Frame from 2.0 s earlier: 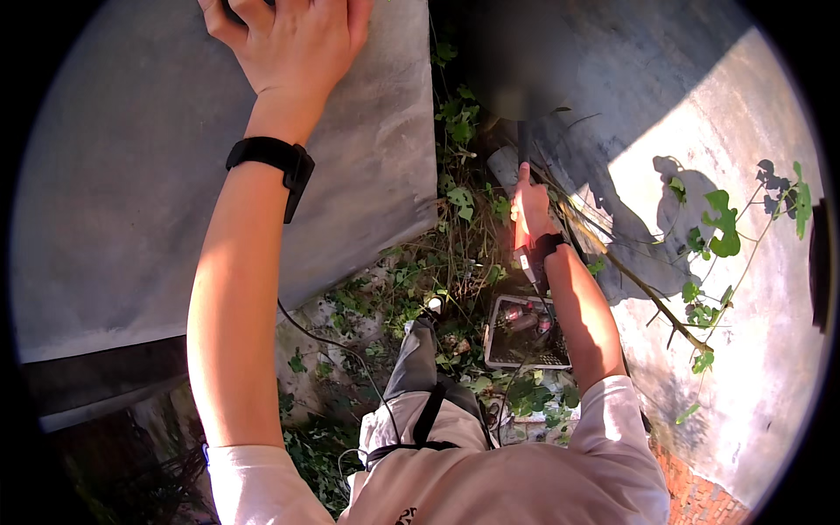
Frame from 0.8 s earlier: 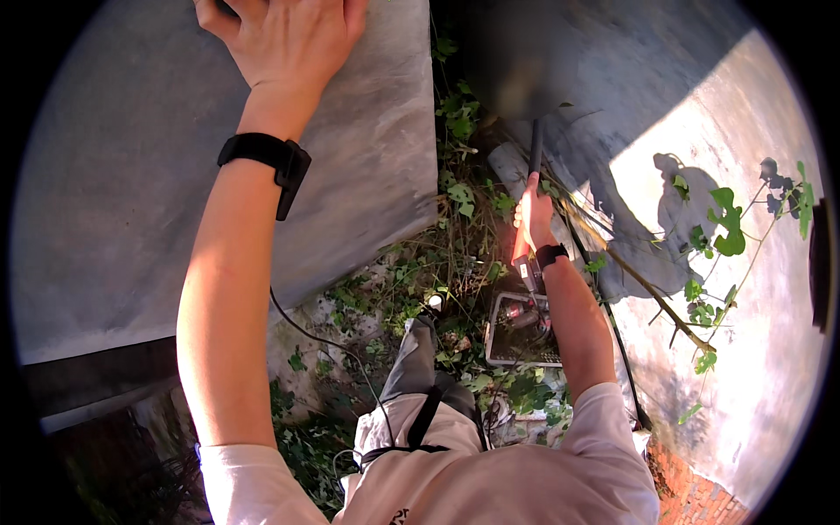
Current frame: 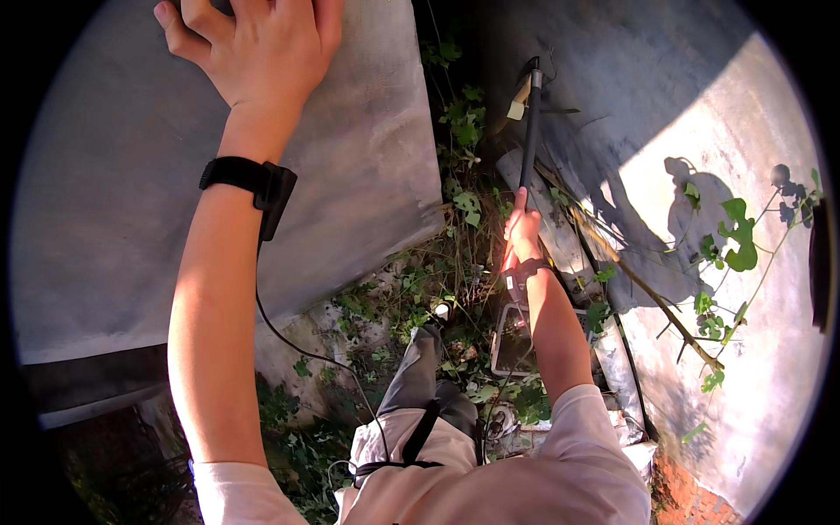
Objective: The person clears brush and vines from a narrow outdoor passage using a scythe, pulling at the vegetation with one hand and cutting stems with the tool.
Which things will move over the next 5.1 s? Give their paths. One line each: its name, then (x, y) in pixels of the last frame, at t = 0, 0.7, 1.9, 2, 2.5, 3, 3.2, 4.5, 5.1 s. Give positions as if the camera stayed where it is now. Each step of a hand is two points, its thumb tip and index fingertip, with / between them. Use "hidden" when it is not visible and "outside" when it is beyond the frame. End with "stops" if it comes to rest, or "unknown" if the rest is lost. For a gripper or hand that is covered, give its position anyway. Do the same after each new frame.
scythe with red grip: (530, 147) (542, 158) (511, 86) (507, 102) (521, 149) (631, 260) (587, 376) (624, 217) (606, 305)
right hand: (524, 187)/(513, 219) (546, 169)/(545, 209) (517, 121)/(535, 144) (525, 138)/(540, 158) (525, 174)/(530, 197) (604, 318)/(599, 332) (570, 400)/(558, 413) (612, 311)/(615, 326) (590, 324)/(568, 340)

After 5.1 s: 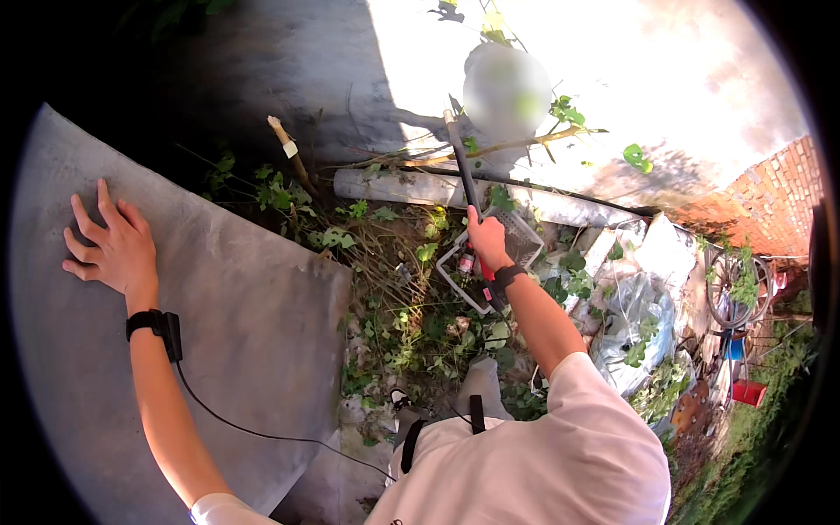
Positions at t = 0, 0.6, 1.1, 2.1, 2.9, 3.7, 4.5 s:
scythe with red grip: (467, 184) (526, 347) (617, 337) (566, 217) (568, 268) (624, 382) (542, 474)
green vine with broad leaves: (499, 33) (499, 33) (499, 33) (424, 147) (384, 191) (413, 264) hidden
left hand: (116, 203)/(106, 183) (458, 253)/(455, 247) (520, 77)/(522, 58) (465, 160)/(467, 157) (448, 192)/(452, 184) (441, 240)/(436, 239) (349, 434)/(347, 436)
right hand: (471, 207)/(477, 234) (553, 376)/(565, 385) (608, 389)/(598, 410) (565, 297)/(550, 328) (580, 348)/(571, 377) (600, 429)/(591, 449) (540, 464)/(537, 475)

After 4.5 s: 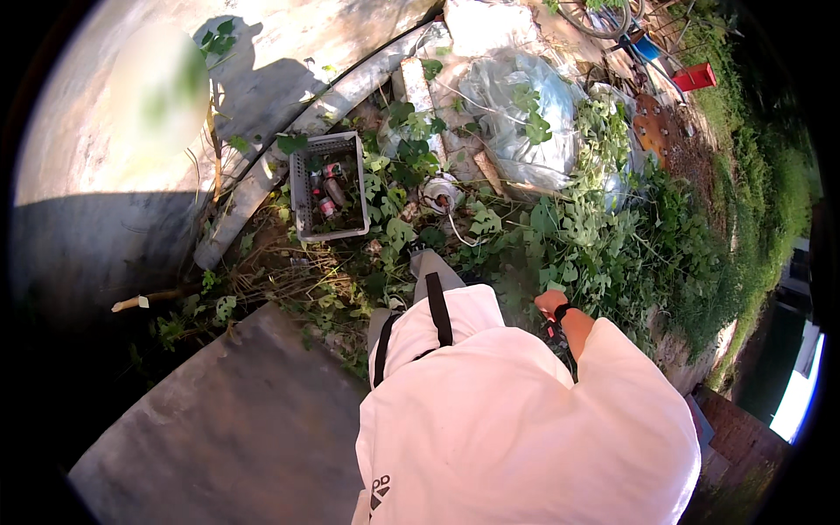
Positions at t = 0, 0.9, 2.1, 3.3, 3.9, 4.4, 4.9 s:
scythe with red grip: (546, 308) (469, 297) (377, 349) (366, 273) (461, 249) (163, 261) (324, 259)
left hand: (374, 417)/(377, 418) (332, 389)/(334, 394) (341, 300)/(367, 304) (359, 302)/(362, 287) (369, 399)/(368, 394) (360, 375)/(361, 366) (351, 380)/(354, 374)
right hand: (536, 302)/(543, 314) (481, 328)/(490, 336) (368, 360)/(373, 360) (420, 296)/(432, 296) (483, 273)/(497, 276) (252, 267)/(266, 253) (348, 269)/(369, 276)

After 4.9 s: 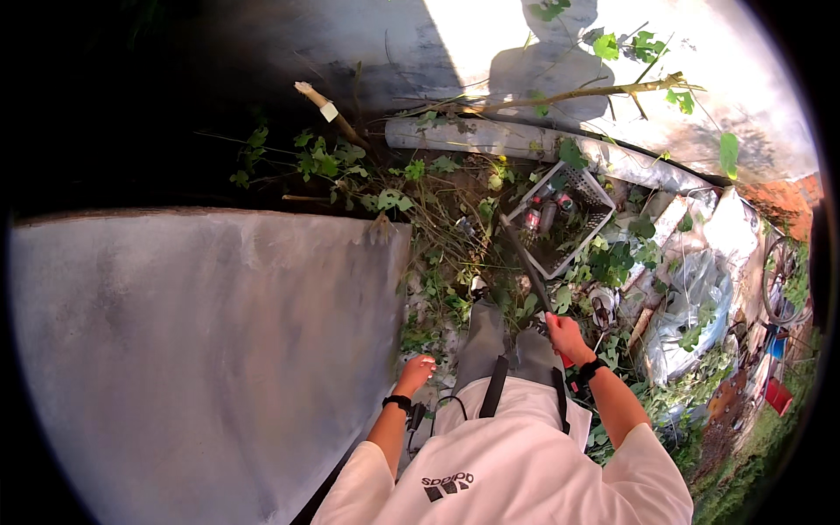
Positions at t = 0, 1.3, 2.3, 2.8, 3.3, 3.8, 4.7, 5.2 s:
scythe with red grip: (535, 282) (440, 248) (627, 348) (535, 310) (487, 250) (474, 269) (484, 273) (466, 277)
left hand: (430, 364)/(434, 361) (443, 380)/(447, 378) (454, 389)/(456, 389) (430, 396)/(434, 393) (405, 454)/(409, 454) (407, 426)/(411, 424) (433, 407)/(437, 406) (403, 413)/(407, 411)
right hand: (546, 312)/(549, 333) (448, 261)/(454, 268) (612, 377)/(616, 383) (535, 344)/(541, 354) (476, 285)/(477, 292) (470, 300)/(472, 307) (477, 295)/(478, 296) (460, 294)/(466, 293)

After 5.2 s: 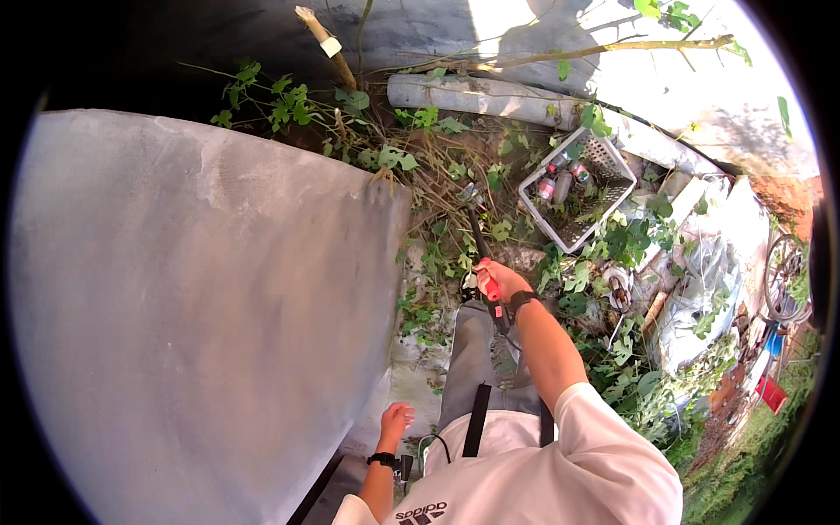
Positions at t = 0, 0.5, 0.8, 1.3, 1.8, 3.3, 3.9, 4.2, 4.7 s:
scythe with red grip: (480, 247) (481, 234) (480, 235) (502, 258) (618, 246) (570, 236) (548, 239) (560, 245) (557, 257)
left hand: (405, 408)/(410, 405) (429, 411)/(434, 407) (413, 392)/(417, 385) (445, 330)/(454, 337) (487, 297)/(486, 297) (410, 334)/(412, 339) (418, 337)/(423, 337) (422, 356)/(425, 358) (438, 334)/(433, 353)
right hand: (474, 267)/(481, 266) (475, 258)/(480, 258) (475, 257)/(481, 258) (488, 274)/(494, 276) (602, 277)/(613, 282) (560, 239)/(571, 255) (549, 226)/(547, 231) (559, 229)/(558, 236) (555, 244)/(554, 247)

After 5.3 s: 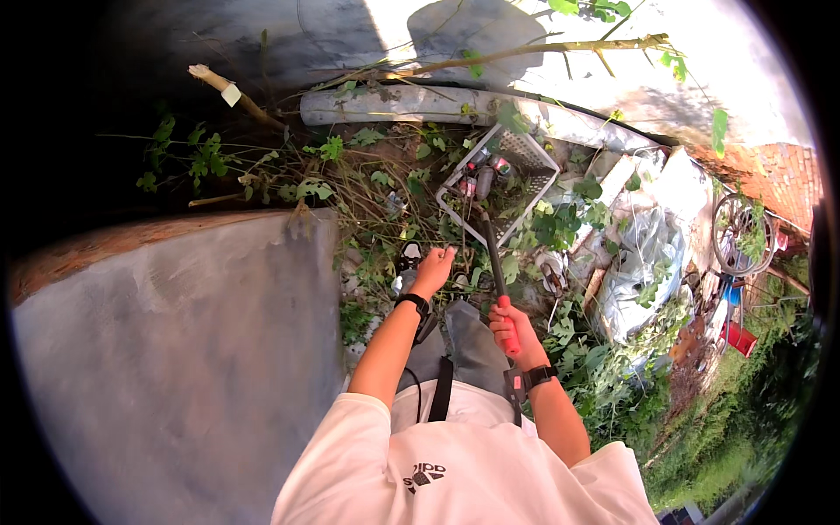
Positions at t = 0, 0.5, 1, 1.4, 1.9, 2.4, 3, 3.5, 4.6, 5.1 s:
scythe with red grip: (497, 273) (505, 305) (516, 331) (518, 316) (455, 304) (515, 354) (508, 399) (502, 409) (485, 374) (493, 395)
thin vine sprig: hidden (496, 262) (534, 274) (633, 350) hidden hidden hidden hidden hidden hidden
long yellow-green stem: hidden hidden hidden hidden (404, 292) (392, 282) (437, 325) (423, 343) (436, 359) (470, 412)
left hand: (450, 249)/(445, 256) (468, 243)/(464, 255) (534, 286)/(532, 292) (611, 365)/(613, 347) (373, 352)/(368, 354) (401, 313)/(383, 305) (430, 334)/(433, 341) (399, 358)/(396, 360) (411, 364)/(411, 369) (443, 405)/(442, 412)
right hand: (499, 306)/(500, 309) (502, 343)/(503, 343) (512, 361)/(511, 360) (509, 355)/(509, 358) (466, 344)/(471, 346) (513, 393)/(516, 394) (501, 430)/(503, 432) (502, 439)/(505, 440) (481, 399)/(482, 404) (488, 415)/(490, 420)

